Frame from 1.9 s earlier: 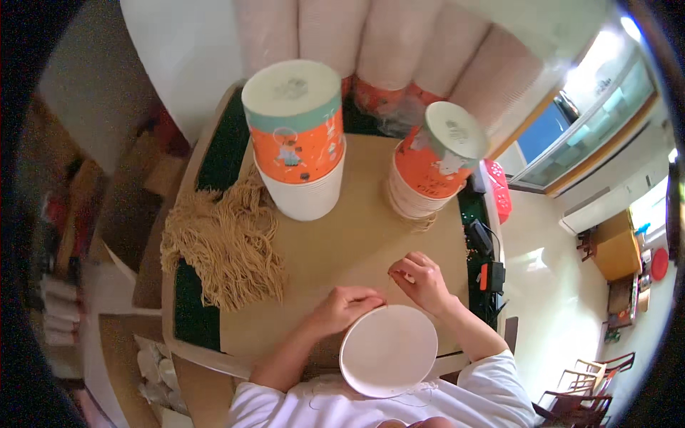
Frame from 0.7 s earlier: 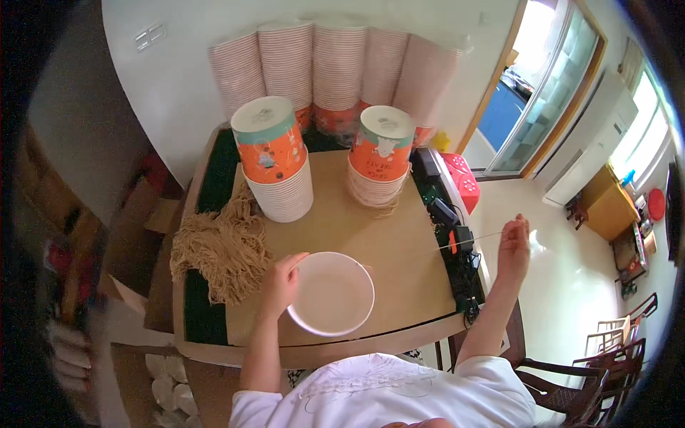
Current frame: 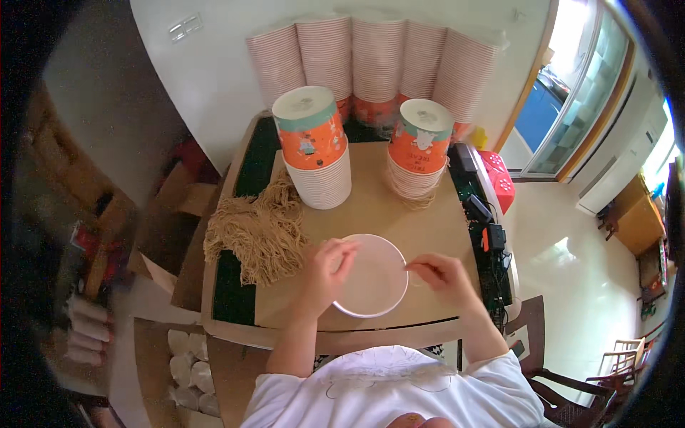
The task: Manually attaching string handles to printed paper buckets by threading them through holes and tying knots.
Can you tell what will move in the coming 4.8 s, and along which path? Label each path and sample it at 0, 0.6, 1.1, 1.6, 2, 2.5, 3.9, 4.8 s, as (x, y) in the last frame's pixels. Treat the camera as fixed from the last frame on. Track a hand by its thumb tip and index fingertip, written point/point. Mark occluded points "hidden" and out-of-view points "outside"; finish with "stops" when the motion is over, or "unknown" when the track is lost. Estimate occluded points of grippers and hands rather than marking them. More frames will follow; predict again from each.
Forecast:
orange printed paper bucket with white inside: (368, 276) (368, 276) (368, 276) (368, 276) (368, 276) (368, 276) (390, 281) (391, 280)
tan twine string: (405, 270) (357, 266) (336, 282) (335, 283) (336, 282) (359, 285) (369, 294) (369, 295)
left hand: (351, 259)/(355, 241) (356, 270)/(353, 264) (316, 287)/(315, 281) (321, 292)/(318, 283) (323, 292)/(321, 284) (329, 286)/(329, 287) (358, 246)/(358, 248) (353, 246)/(353, 247)
right hand: (417, 271)/(411, 267) (365, 272)/(365, 269) (344, 283)/(344, 279) (344, 284)/(341, 281) (337, 285)/(337, 282) (335, 310)/(333, 298) (434, 289)/(434, 287) (417, 318)/(417, 316)

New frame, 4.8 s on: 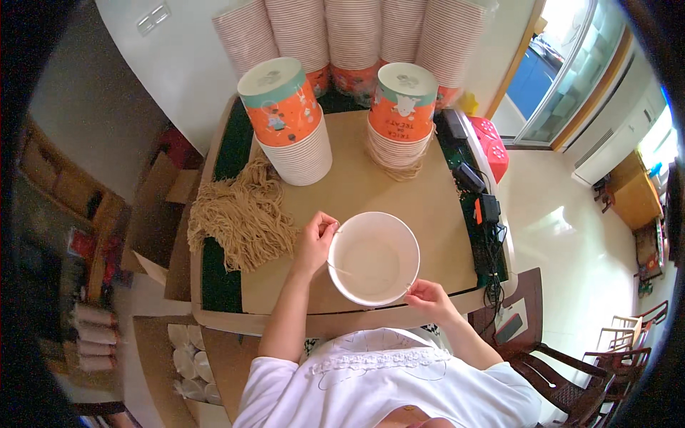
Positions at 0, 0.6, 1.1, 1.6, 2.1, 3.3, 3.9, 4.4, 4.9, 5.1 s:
tan twine string: (353, 275) (363, 277) (363, 275) (357, 272) (364, 231) (357, 247) (363, 226) (357, 226) (364, 223) (365, 223)
left hand: (334, 224)/(334, 225) (336, 224)/(335, 226) (335, 224)/(334, 226) (338, 221)/(338, 222) (361, 214)/(358, 212) (364, 208)/(368, 210) (371, 210)/(374, 211) (352, 213)/(351, 216) (358, 222)/(361, 216) (360, 220)/(360, 215)
right hand: (406, 297)/(406, 295) (409, 289)/(409, 286) (412, 290)/(412, 287) (426, 280)/(421, 276) (366, 216)/(372, 217) (364, 201)/(365, 200) (361, 203)/(365, 208) (365, 208)/(370, 207) stops

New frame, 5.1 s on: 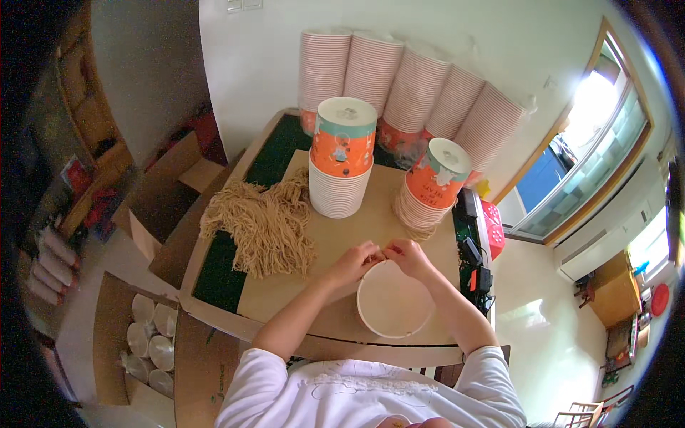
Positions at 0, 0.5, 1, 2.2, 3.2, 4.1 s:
tan twine string: (382, 265) (383, 267) (383, 269) (381, 290) stops

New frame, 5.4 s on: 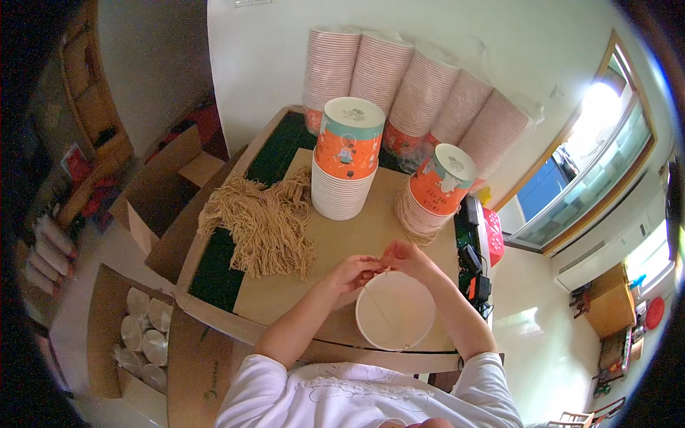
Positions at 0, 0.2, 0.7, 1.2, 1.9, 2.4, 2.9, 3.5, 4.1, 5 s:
tan twine string: (379, 297) (379, 298) (381, 287) (382, 282) (379, 289) (375, 292) (378, 290) (376, 291) (380, 294) (378, 287)
left hand: (379, 264)/(384, 264) (378, 264)/(383, 263) (377, 265)/(379, 262) (377, 266)/(378, 261) stops

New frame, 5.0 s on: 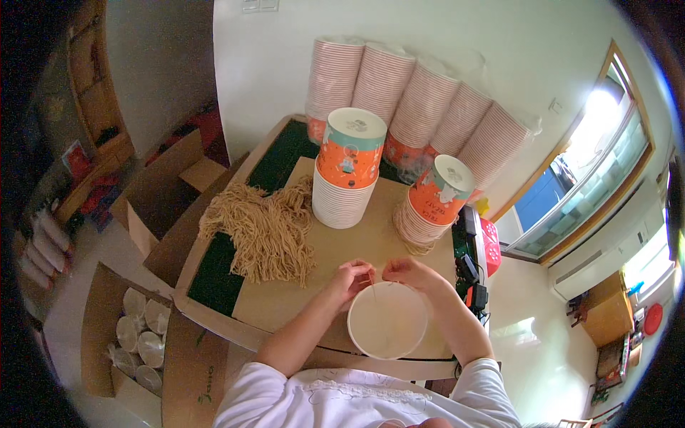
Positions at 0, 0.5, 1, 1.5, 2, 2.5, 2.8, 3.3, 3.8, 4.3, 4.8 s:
orange printed paper bucket with white inside: (387, 320) (369, 334) (378, 342) (376, 341) (380, 335) (377, 336) (376, 334) (377, 334) (377, 335) (375, 338) (372, 346)
tan twine string: (376, 294) (378, 300) (376, 303) (378, 306) (373, 302) (385, 306) (384, 305) stops
left hand: (371, 267)/(372, 269) (377, 282)/(379, 277) (376, 285)/(376, 278) (375, 292)/(372, 290) (371, 289)/(369, 286) (379, 303)/(382, 296) (379, 300)/(379, 296) (377, 297)/(374, 298) (376, 297)/(373, 296) (375, 296)/(373, 296) (377, 301)/(375, 302)
right hand: (385, 276)/(385, 278) (385, 291)/(382, 298) (383, 291)/(380, 299) (385, 299)/(382, 308) (386, 297)/(384, 304) (388, 306)/(385, 309) (387, 303)/(384, 308) stops

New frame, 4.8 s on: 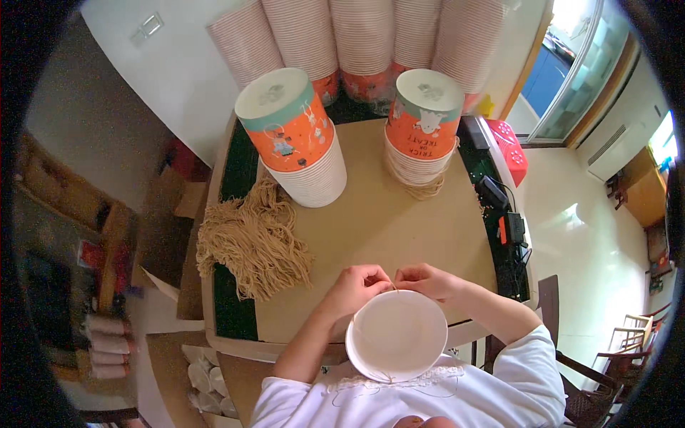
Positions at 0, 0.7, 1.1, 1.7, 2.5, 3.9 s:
orange printed paper bucket with white inside: (396, 336) (396, 339) (391, 323) (386, 319) (394, 302) (426, 80)
tan twine string: (393, 287) (396, 288) (374, 276) (381, 296) (383, 252) hidden
left hand: (388, 282)/(388, 282) (388, 282)/(387, 282) (367, 270)/(366, 272) (360, 277)/(364, 251) (352, 283)/(354, 273) (373, 264)/(373, 260)
right hand: (396, 283)/(397, 292) (397, 284)/(395, 294) (419, 276)/(413, 275) (385, 330)/(379, 287) (436, 255)/(425, 233) (468, 96)/(452, 57)

